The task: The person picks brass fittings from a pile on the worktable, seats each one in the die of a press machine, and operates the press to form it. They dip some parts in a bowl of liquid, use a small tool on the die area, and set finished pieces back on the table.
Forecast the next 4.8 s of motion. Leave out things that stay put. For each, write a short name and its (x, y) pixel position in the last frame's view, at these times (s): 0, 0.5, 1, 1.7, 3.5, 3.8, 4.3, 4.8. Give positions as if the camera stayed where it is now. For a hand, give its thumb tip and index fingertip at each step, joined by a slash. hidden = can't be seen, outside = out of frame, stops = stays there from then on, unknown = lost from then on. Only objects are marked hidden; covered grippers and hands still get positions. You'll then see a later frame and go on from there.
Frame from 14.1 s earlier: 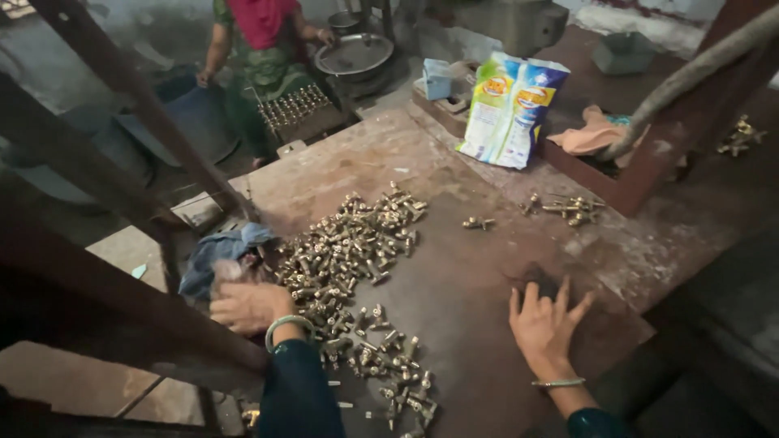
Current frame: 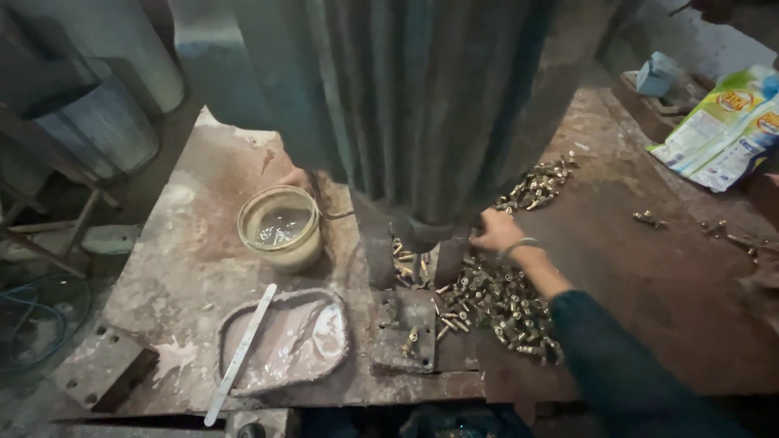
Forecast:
small dark cloth: (480, 227) (487, 257) (435, 318) (431, 291) (434, 272) (426, 275) (435, 272) (423, 275)
brass fitting: (411, 339) (411, 339) (413, 316) (414, 280) (399, 273) (399, 269) (406, 270) (403, 275)
right hand: (475, 239)/(478, 215) (490, 280)/(487, 248) (430, 341)/(424, 322) (423, 303)/(415, 288) (404, 286)/(411, 276) (401, 287)/(409, 277) (410, 284)/(419, 279) (412, 292)/(424, 282)

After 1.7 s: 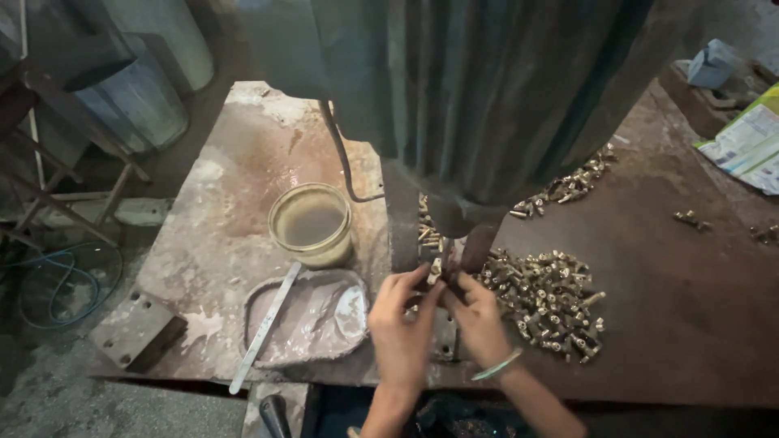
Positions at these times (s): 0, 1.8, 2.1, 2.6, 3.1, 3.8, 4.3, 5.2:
small dark cloth: (453, 280) (458, 260) (450, 262) (458, 260) (446, 264) (455, 256) (454, 256) (456, 264)
brass fitting: (436, 268) (421, 260) (421, 256) (428, 258) (424, 263) (433, 261) (432, 261) (438, 264)
small metal rod tool: hidden hidden hidden hidden hidden (479, 364) (479, 364) (433, 375)
left hand: (439, 287)/(425, 265) outside/(485, 418) (482, 355)/(486, 333) (482, 294)/(484, 271) (470, 307)/(473, 290) (446, 363)/(457, 329) (450, 350)/(456, 333) (433, 388)/(432, 372)
right hand: (444, 291)/(437, 276) (428, 272)/(434, 263) (424, 273)/(431, 264) (433, 270)/(441, 267) (434, 279)/(445, 270) (448, 280)/(432, 269) (446, 276)/(431, 265) (442, 281)/(428, 272)

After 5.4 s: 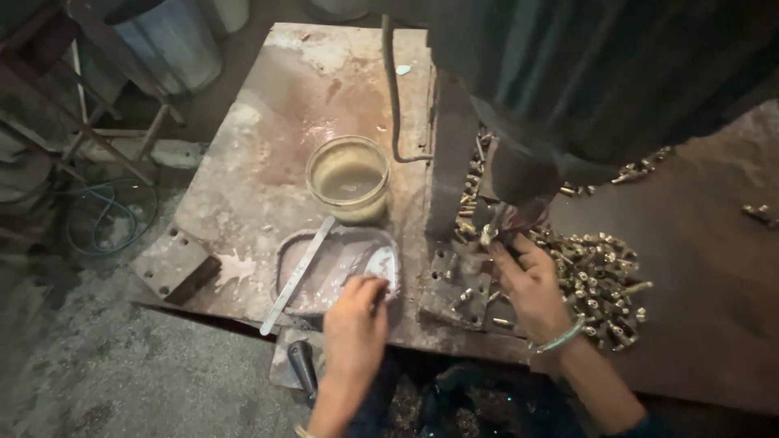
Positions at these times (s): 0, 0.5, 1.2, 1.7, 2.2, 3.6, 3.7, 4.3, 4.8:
small dark cloth: (516, 231) (500, 246) (507, 246) (506, 241) (508, 239) (493, 271) (493, 277) (519, 284) (552, 264)
brass fitting: (489, 234) (479, 246) (485, 241) (483, 238) (482, 238) (472, 270) (470, 270) hidden hidden
small metal rod tool: (379, 298) (367, 294) (441, 318) (439, 277) (441, 284) hidden hidden hidden hidden
left hand: (388, 300)/(388, 286) (373, 295)/(376, 286) (438, 330)/(434, 318) (451, 286)/(438, 265) (446, 294)/(438, 277) (439, 281)/(447, 261) (447, 280)/(449, 260) (359, 221)/(350, 207) (427, 314)/(418, 305)
right hand: (492, 253)/(482, 246) (485, 258)/(471, 250) (488, 253)/(476, 245) (488, 250)/(477, 238) (487, 253)/(476, 240) (481, 289)/(475, 279) (478, 295)/(474, 281) (507, 306)/(509, 288) (533, 285)/(537, 273)

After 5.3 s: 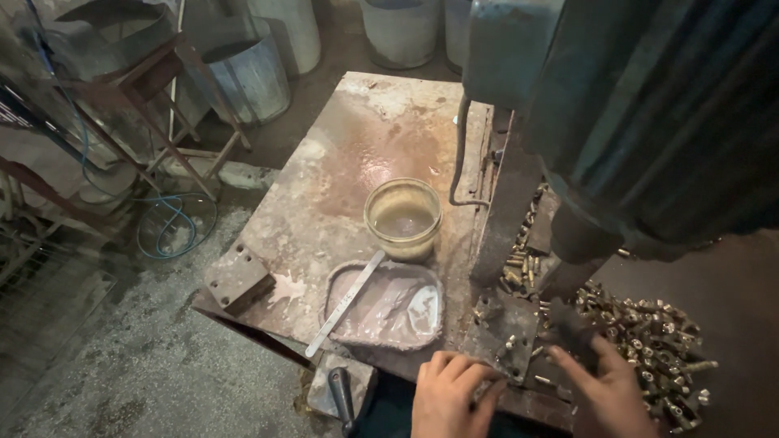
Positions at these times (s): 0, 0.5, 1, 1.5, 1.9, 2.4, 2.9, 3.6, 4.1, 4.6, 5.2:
small dark cloth: (572, 332) (518, 337) (548, 320) (554, 306) (562, 297) (567, 278) (563, 292) (557, 296) stops
brass fitting: (511, 343) (521, 325) (531, 305) (538, 290) (535, 280) (542, 280) (537, 283) (530, 296) stops
brass fitting: hidden hidden hidden hidden hidden (568, 332) (520, 342) stops
small metal rod tool: hidden hidden hidden hidden (506, 371) (506, 371) (506, 371) (425, 341) (476, 366) (507, 356) (509, 331)
left hand: (500, 387)/(494, 377) (505, 389)/(499, 373) (540, 328)/(522, 293) (527, 329)/(507, 285) (576, 373)/(573, 357) (547, 350)/(538, 335) (575, 415)/(576, 398) (416, 341)/(422, 335) (466, 376)/(461, 364) (502, 375)/(498, 361) (504, 349)/(500, 324)
right hand: (558, 356)/(561, 339) (526, 364)/(511, 339) (533, 326)/(524, 311) (538, 307)/(533, 297) (533, 301)/(531, 296) (557, 295)/(543, 285) (543, 304)/(528, 293) (536, 314)/(522, 304) (532, 311)/(523, 303) (538, 309)/(528, 298) (541, 311)/(533, 304)

